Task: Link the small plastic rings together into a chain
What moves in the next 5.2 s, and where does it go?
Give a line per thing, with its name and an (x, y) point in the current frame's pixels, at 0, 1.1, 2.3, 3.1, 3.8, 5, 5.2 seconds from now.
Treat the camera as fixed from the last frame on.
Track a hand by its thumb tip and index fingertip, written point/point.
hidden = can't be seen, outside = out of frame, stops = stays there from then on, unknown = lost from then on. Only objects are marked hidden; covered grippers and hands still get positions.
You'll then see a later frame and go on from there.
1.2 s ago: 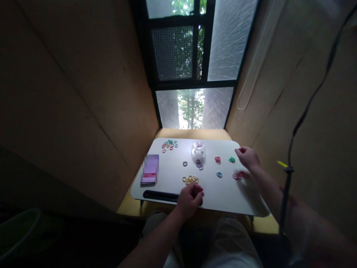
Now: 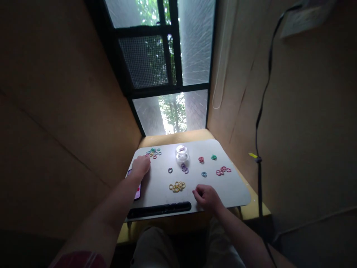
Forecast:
small red ring: (148, 156) (188, 190) stops
left hand: (149, 161)/(148, 162) (184, 190)/(187, 191) (187, 191)/(187, 191) (188, 192)/(187, 190) (189, 192)/(188, 189) (189, 195)/(192, 192) (188, 195)/(193, 191)
right hand: (194, 191)/(199, 198) (189, 189)/(188, 191) (192, 193)/(188, 193) (192, 192)/(190, 192) (192, 193)/(189, 189) (191, 192)/(194, 195) (191, 191)/(194, 195)

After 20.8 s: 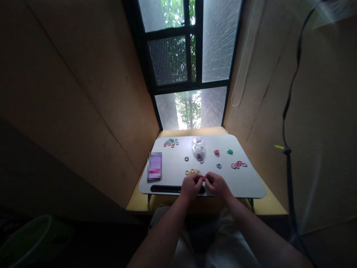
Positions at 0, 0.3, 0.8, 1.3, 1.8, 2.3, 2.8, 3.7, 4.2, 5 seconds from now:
left hand: (202, 178)/(205, 179) (202, 179)/(202, 179) (202, 179)/(204, 179) (202, 179)/(203, 180) (202, 179)/(203, 180) (203, 179)/(203, 180) (203, 179)/(202, 180) (165, 161)/(154, 154) (166, 161)/(157, 154) (166, 164)/(156, 155)

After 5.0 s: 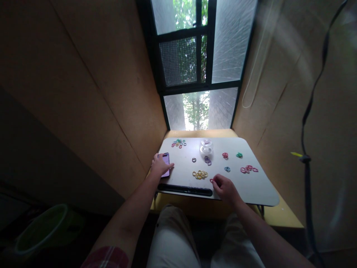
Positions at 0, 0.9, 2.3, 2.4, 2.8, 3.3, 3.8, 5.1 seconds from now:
left hand: (173, 164)/(163, 155) (211, 180)/(216, 177) (213, 180)/(211, 182) (213, 181)/(211, 182) (213, 181)/(210, 183) (212, 181)/(209, 183) (210, 180)/(210, 180) (211, 182)/(213, 180)

